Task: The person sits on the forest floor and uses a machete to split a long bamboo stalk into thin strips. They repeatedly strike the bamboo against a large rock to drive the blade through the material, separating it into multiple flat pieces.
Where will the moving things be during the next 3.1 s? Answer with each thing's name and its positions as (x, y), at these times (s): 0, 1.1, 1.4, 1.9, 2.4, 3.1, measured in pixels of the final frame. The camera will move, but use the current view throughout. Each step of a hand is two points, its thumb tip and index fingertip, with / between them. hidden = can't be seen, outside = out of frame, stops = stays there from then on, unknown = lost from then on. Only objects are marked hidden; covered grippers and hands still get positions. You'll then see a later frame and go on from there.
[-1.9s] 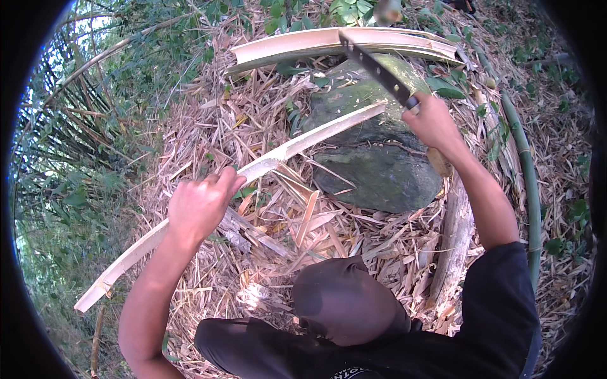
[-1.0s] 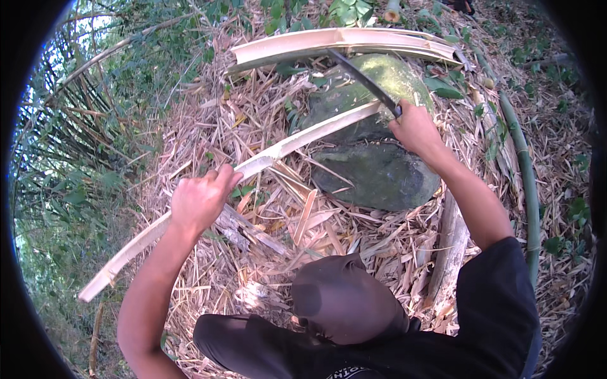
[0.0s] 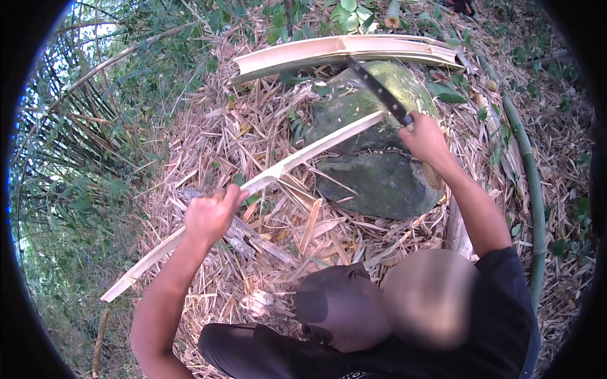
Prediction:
machete with perforated blade: (389, 100) (233, 245) (221, 276) (199, 261) (153, 324) outside
long flat bamboo strip: (249, 189) (240, 363) (275, 375) (280, 378) (277, 369) outside
left hand: (245, 193)/(229, 197) (226, 368)/(230, 372) outside outside outside unknown
right hand: (405, 130)/(411, 125) (261, 253)/(261, 240) (244, 274)/(240, 261) (220, 256)/(215, 243) (182, 328)/(173, 316) outside/(225, 376)

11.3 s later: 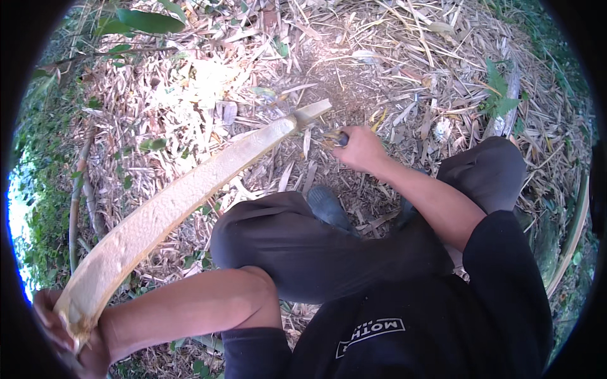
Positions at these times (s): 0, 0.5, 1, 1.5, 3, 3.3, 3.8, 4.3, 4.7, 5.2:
machete with perforated blade: (330, 137) (309, 124) (299, 121) (354, 117) (356, 116) (354, 103) (367, 121) stops
long flat bamboo strip: hidden (196, 190) (193, 187) (190, 184) (173, 177) (157, 180) (108, 273) (85, 263) (64, 305) (477, 7)
right hand: (339, 149)/(345, 141) (346, 147)/(351, 144) (338, 151)/(342, 143) (363, 144)/(367, 145) (367, 142)/(380, 140) (363, 116)/(381, 106) outside outside (191, 212)/(178, 86) unknown

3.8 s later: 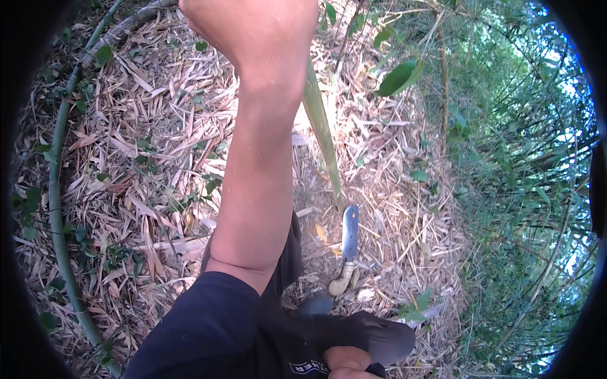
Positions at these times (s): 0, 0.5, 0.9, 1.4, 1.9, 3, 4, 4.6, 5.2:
machete with perforated blade: (349, 246) (349, 246) (349, 246) (349, 246) (349, 246) (354, 252) (514, 184) (527, 202) (502, 202)
long flat bamboo strip: (315, 106) (318, 69) (411, 103) (467, 254) (463, 218) (386, 87) (578, 162) (584, 214) hidden
left hand: outside outside (505, 39)/(482, 18) (385, 118)/(380, 131) (374, 93)/(386, 117) outside/(349, 14) unknown
right hand: outside outside (413, 209)/(439, 188) (526, 270)/(515, 267) (507, 298)/(505, 296) (342, 276)/(361, 274) (460, 255)/(476, 244) (484, 271)/(494, 258) (470, 260)/(471, 245)

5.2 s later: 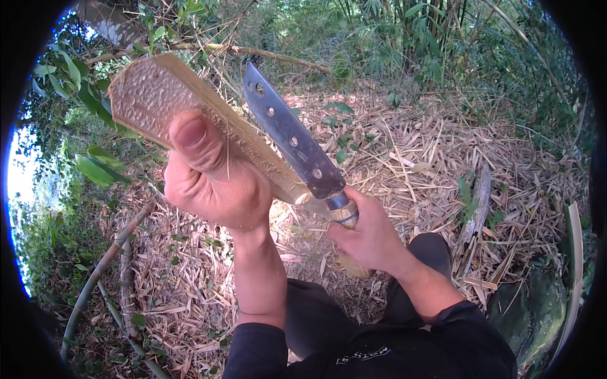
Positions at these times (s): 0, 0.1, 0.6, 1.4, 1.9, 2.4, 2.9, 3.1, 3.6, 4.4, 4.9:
machete with perforated blade: (311, 163) (308, 157) (305, 168) (283, 208) (288, 222) (296, 237) (304, 242) (334, 237) (341, 242) (357, 241) (346, 242)
long flat bamboo strip: (258, 152) (259, 149) (248, 151) (226, 216) (232, 233) (232, 271) (225, 270) (231, 268) (228, 268) (223, 261) (222, 261)
left hand: (187, 118)/(230, 111) (194, 110)/(232, 99) (179, 111)/(223, 100) (112, 179)/(111, 158) (81, 229)/(97, 197) (88, 290)/(89, 288) (91, 282)/(83, 281) (97, 284)/(94, 273) (94, 289)/(95, 261) (95, 279)/(96, 249) (94, 273)/(93, 242)
right hand: (331, 225)/(333, 209) (337, 226)/(340, 205) (331, 220)/(335, 203) (317, 254)/(321, 234) (315, 257)/(319, 243) (328, 261)/(329, 252) (334, 263)/(334, 255) (350, 255)/(351, 248) (355, 255)/(358, 251) (366, 258)/(370, 254) (351, 259)/(357, 255)

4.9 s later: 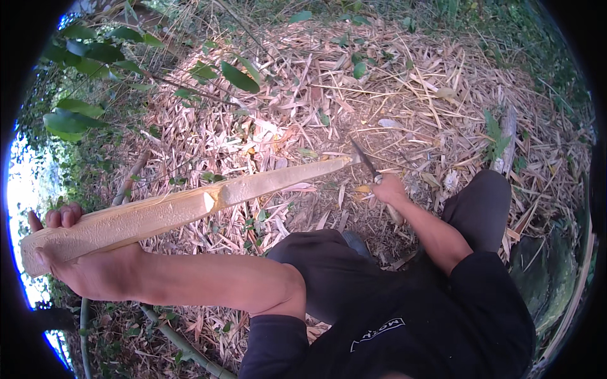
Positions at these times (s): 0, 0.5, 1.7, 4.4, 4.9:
machete with perforated blade: (370, 167) (228, 219) (272, 245) (350, 164) (376, 173)
long flat bamboo strip: (218, 196) (259, 206) (292, 213) (248, 210) (224, 229)
left hand: (48, 255)/(45, 211) (49, 309)/(53, 286) unknown
right hand: (375, 188)/(381, 184) (313, 251)/(313, 222) (346, 250)/(349, 228) (365, 193)/(371, 190) (382, 192)/(391, 194)

